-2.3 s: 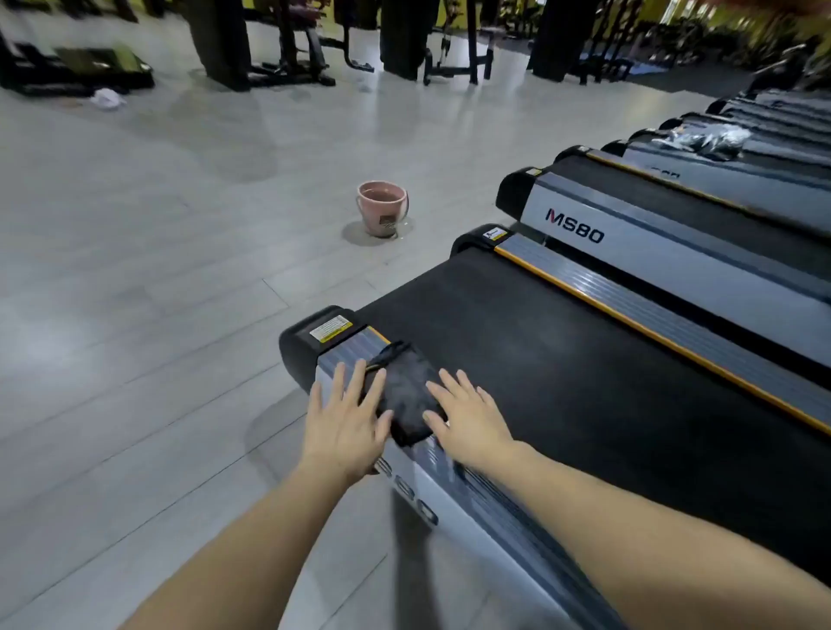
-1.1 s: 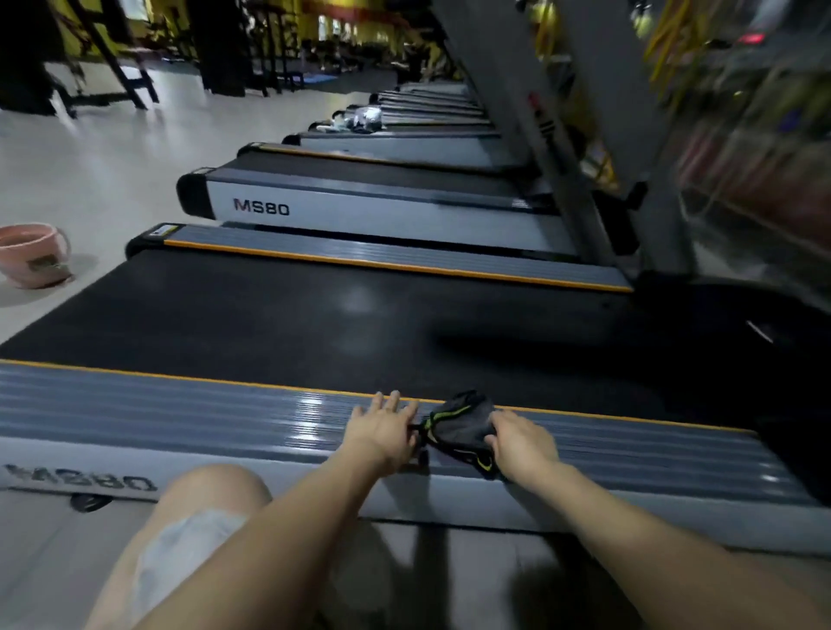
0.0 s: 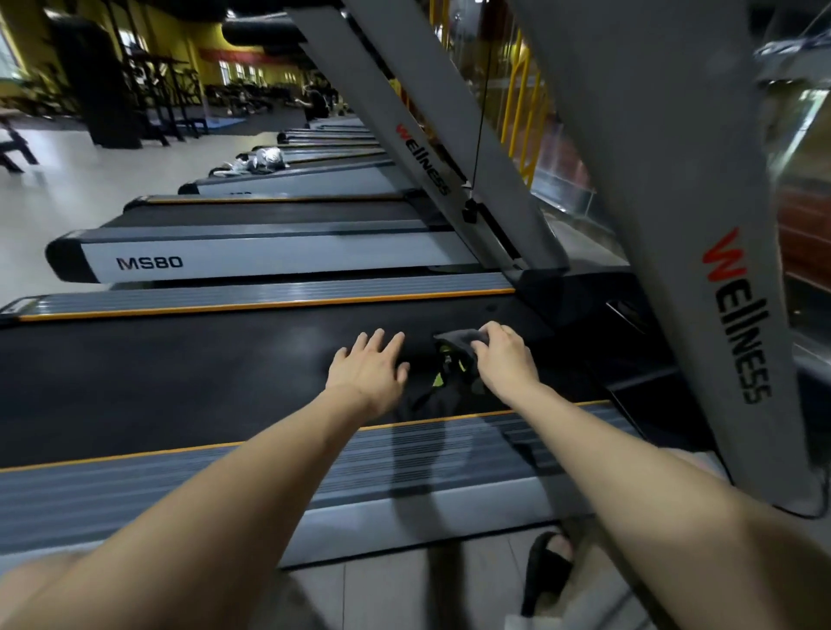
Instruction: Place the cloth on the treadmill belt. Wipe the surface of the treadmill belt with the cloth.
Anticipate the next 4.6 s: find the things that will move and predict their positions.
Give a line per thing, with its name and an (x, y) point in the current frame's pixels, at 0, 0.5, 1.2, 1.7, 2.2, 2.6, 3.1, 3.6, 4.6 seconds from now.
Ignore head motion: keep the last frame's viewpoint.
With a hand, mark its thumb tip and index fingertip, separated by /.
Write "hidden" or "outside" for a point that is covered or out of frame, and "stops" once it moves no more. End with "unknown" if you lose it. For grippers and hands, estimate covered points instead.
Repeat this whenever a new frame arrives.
dark gray cloth with green trim: (458, 360) (457, 362) (449, 321) (452, 319) (463, 304) (493, 296) (500, 296) (499, 296) (459, 297)
left hand: (404, 361)/(399, 331) (400, 367)/(394, 343) (409, 340)/(408, 326) (425, 325)/(425, 315) stops
right hand: (475, 341)/(480, 341) (473, 344)/(476, 343) (461, 328)/(467, 321) (449, 329)/(454, 320) (455, 313)/(466, 306) (493, 305)/(496, 302) (503, 303)/(507, 301) (499, 302)/(504, 300) (461, 311)/(465, 307)

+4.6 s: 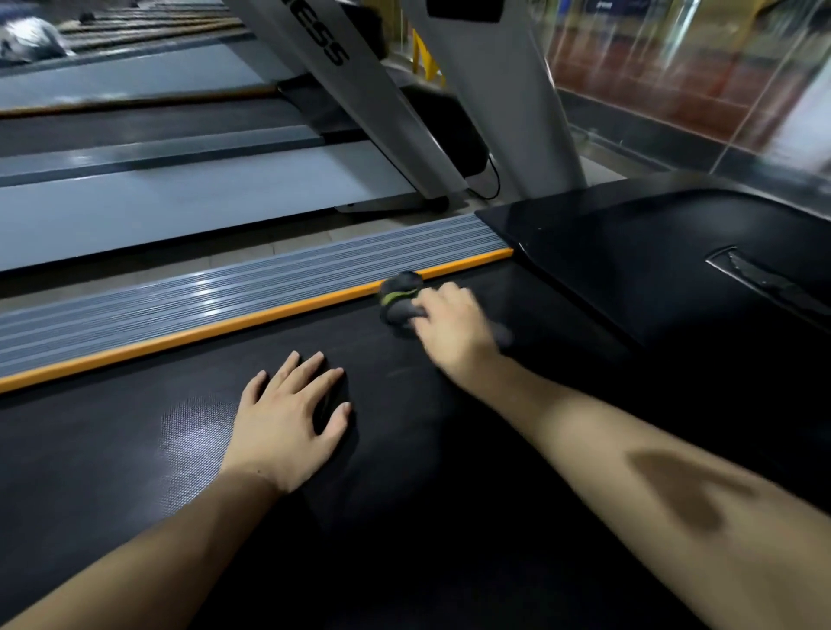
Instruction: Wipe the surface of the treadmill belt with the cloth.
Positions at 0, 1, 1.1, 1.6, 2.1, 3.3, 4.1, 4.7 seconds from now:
dark gray cloth with green trim: (410, 303) (396, 324) (381, 335) (393, 332) (474, 306) (450, 327) (438, 346) (444, 352)
right hand: (418, 326)/(424, 314) (411, 347)/(413, 338) (393, 361)/(390, 350) (404, 359)/(410, 348) (472, 324)/(483, 320) (447, 360)/(456, 351) (462, 367)/(456, 354) (466, 379)/(460, 363)

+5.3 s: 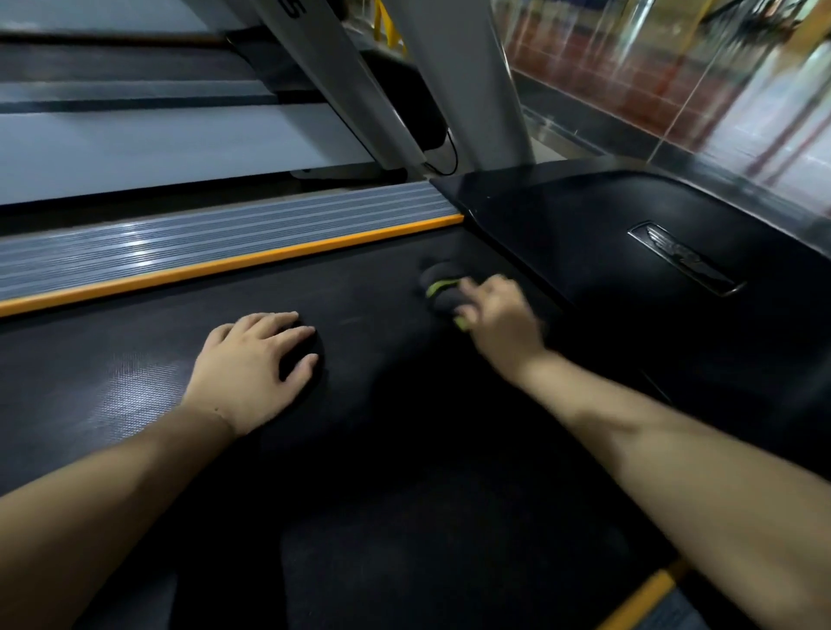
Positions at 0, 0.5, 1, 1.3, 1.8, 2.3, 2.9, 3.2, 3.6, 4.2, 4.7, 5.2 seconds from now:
dark gray cloth with green trim: (448, 291) (391, 323) (382, 337) (521, 284) (532, 289) (533, 301) (532, 296) (397, 379) (521, 321) (463, 357) (520, 343) (568, 337)
left hand: (313, 355)/(309, 335) (378, 411)/(337, 352) (385, 435)/(339, 352) (384, 432)/(339, 352) (385, 430)/(339, 351) (384, 430)/(338, 350) (381, 429)/(338, 351) (382, 431)/(338, 353) (382, 430)/(338, 353) (395, 442)/(362, 388) (415, 495)/(358, 404) (413, 494)/(357, 403)
right hand: (465, 303)/(471, 283) (411, 348)/(407, 327) (395, 365)/(394, 342) (518, 306)/(527, 305) (535, 305)/(542, 296) (530, 315)/(531, 305) (543, 309)/(549, 297) (417, 407)/(413, 378) (511, 338)/(518, 326) (468, 390)/(466, 367) (516, 369)/(515, 354) (568, 361)/(567, 345)

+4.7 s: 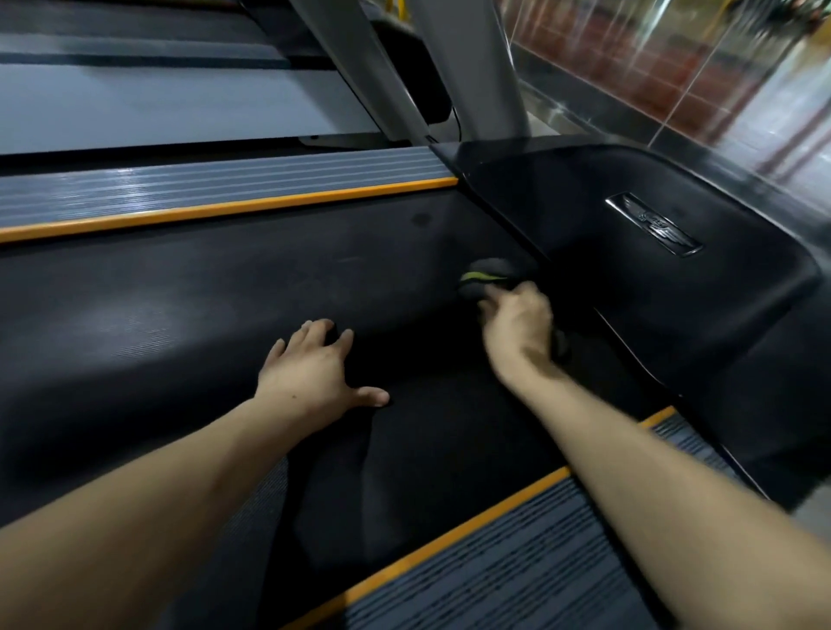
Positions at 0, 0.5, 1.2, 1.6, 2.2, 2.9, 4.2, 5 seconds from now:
dark gray cloth with green trim: (491, 283) (534, 282) (457, 313) (545, 300) (571, 333) (579, 348) (422, 402) (535, 350)
left hand: (392, 390)/(349, 324) (390, 390)/(349, 323) (386, 388)/(346, 325) (391, 392)/(368, 351) (413, 413)/(379, 368) (407, 425)/(378, 363) (350, 482)/(343, 437) (330, 488)/(322, 440)
right hand: (486, 305)/(487, 294) (532, 301)/(533, 290) (459, 344)/(459, 330) (546, 322)/(552, 308) (571, 352)/(576, 336) (587, 368)/(589, 362) (426, 440)/(426, 410) (544, 379)/(537, 361)

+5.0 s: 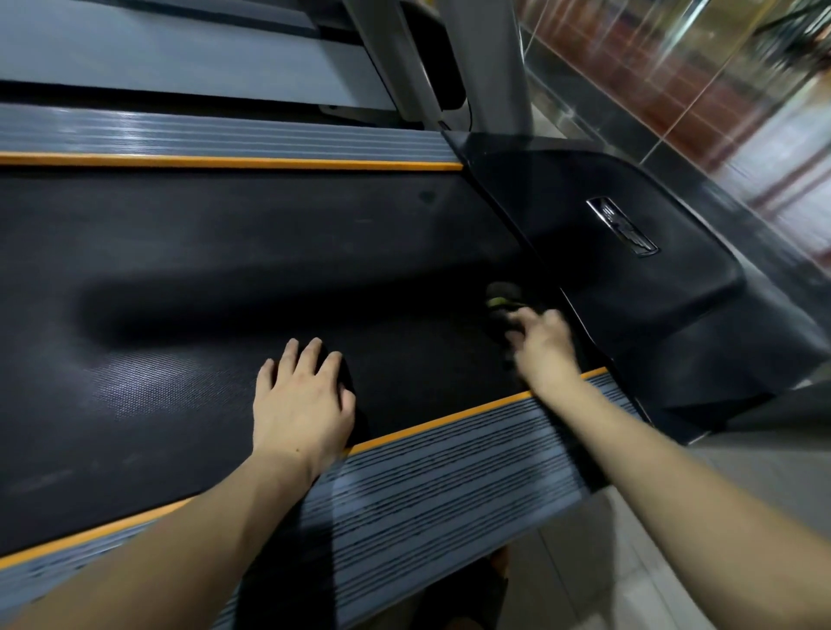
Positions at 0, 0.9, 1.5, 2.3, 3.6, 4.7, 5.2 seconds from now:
dark gray cloth with green trim: (508, 309) (332, 366) (345, 341) (550, 320) (332, 323) (216, 182) (294, 173)
left hand: (342, 383)/(336, 353) (290, 394)/(288, 361) (287, 394)/(284, 367) (290, 396)/(290, 372) (247, 339)/(256, 305) (148, 221)/(153, 208) (103, 221)/(103, 205)
right hand: (511, 332)/(508, 319) (346, 391)/(343, 367) (364, 372)/(357, 350) (549, 339)/(557, 327) (335, 347)/(339, 315) (217, 197)/(212, 183) (293, 191)/(296, 186)

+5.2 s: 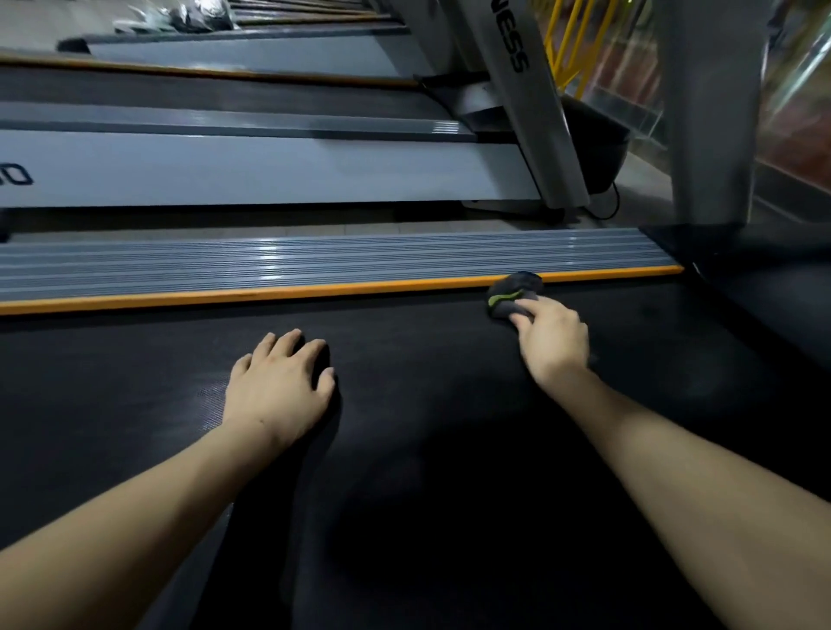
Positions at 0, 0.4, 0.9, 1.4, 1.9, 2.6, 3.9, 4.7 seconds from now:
dark gray cloth with green trim: (515, 296) (389, 313) (336, 323) (428, 308) (524, 309) (436, 324) (497, 339) (552, 338)
left hand: (329, 366)/(323, 342) (310, 383)/(304, 360) (322, 396)/(313, 370) (360, 407)/(332, 364) (355, 414)/(332, 369) (355, 412)/(327, 366) (351, 411)/(325, 368) (370, 451)/(328, 382)
right hand: (515, 317)/(514, 310) (401, 328)/(398, 309) (341, 340)/(339, 323) (432, 324)/(438, 309) (525, 324)/(536, 310) (440, 340)/(449, 323) (493, 369)/(510, 339) (550, 360)/(556, 339)

